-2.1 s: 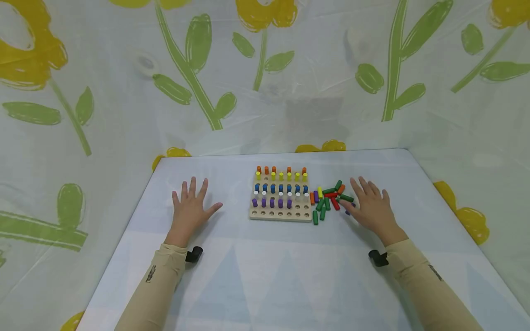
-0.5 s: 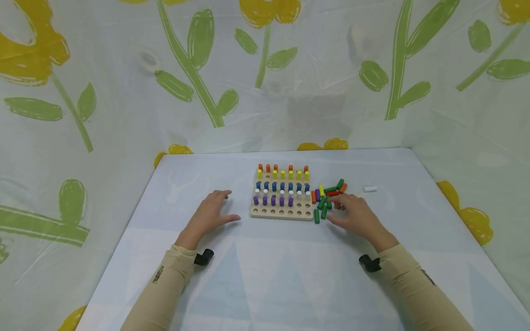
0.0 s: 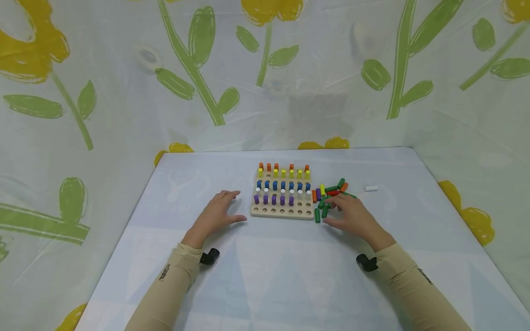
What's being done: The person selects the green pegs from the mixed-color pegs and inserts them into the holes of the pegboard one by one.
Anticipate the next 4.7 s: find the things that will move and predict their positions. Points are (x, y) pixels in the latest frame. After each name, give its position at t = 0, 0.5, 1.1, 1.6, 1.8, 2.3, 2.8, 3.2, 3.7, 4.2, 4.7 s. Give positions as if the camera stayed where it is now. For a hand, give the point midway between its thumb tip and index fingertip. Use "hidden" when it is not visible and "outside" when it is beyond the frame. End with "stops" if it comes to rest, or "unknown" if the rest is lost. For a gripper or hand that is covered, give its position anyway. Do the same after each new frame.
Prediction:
left hand: (241, 206) (247, 206) (250, 205) stops
right hand: (322, 213) (319, 217) (318, 218) (317, 218) (317, 219) (316, 222) (318, 219) stops

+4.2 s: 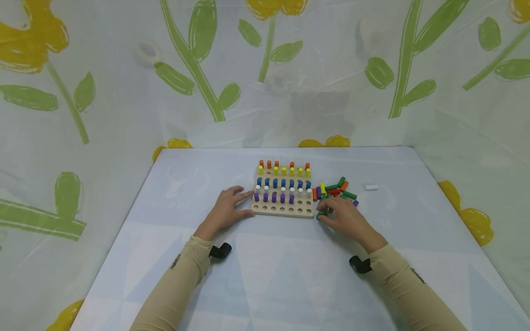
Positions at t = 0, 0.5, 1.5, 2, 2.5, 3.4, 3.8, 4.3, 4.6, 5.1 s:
green wooden peg: (320, 213) (320, 213) (315, 209) (306, 209) (298, 209) (287, 205) (278, 204) (270, 204) (267, 203) (259, 205)
right hand: (318, 216) (318, 215) (310, 213) (302, 213) (294, 211) (282, 209) (274, 207) (266, 207) (261, 206) (255, 206)

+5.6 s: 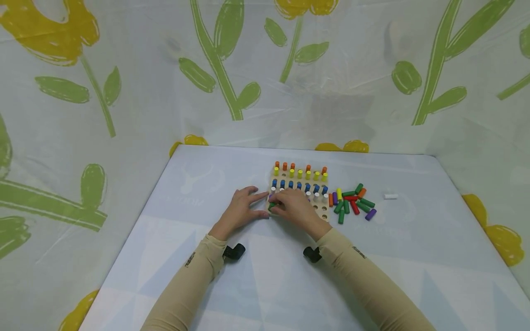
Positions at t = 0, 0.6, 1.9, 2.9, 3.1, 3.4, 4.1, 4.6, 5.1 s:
right hand: (268, 207) (271, 207) (283, 209) (295, 211) (297, 211) (301, 212) (306, 214) (311, 213) (317, 214)

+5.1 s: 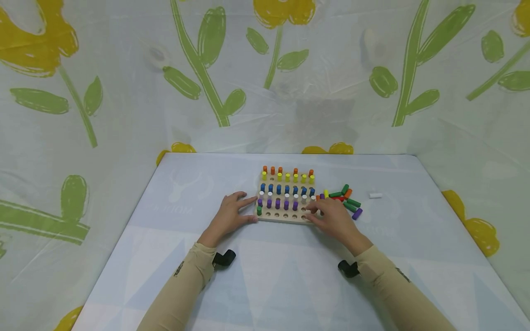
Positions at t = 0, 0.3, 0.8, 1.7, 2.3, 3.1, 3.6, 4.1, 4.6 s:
right hand: (305, 216) (309, 215) (315, 216) (324, 219) stops

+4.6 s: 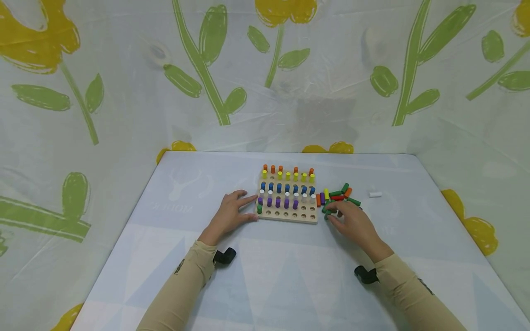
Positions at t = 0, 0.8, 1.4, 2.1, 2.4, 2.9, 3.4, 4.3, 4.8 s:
green wooden peg: (328, 214) (322, 213) (313, 213) (305, 214) (302, 213) (296, 212) (290, 211) (278, 210) (271, 210)
right hand: (326, 215) (320, 214) (311, 214) (303, 214) (299, 214) (293, 214) (287, 213) (274, 212) (268, 210)

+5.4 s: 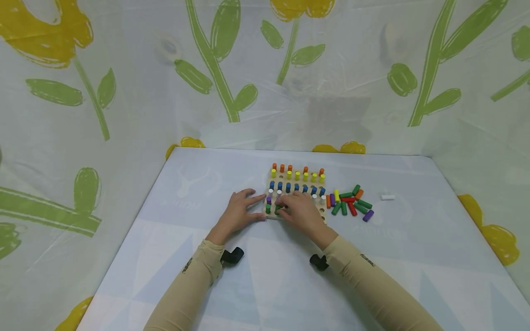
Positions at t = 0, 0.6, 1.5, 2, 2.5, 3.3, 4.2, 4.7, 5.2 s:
right hand: (275, 210) (277, 211) (289, 212) (296, 212) (302, 213) (314, 213) (329, 211) (334, 210) (333, 210)

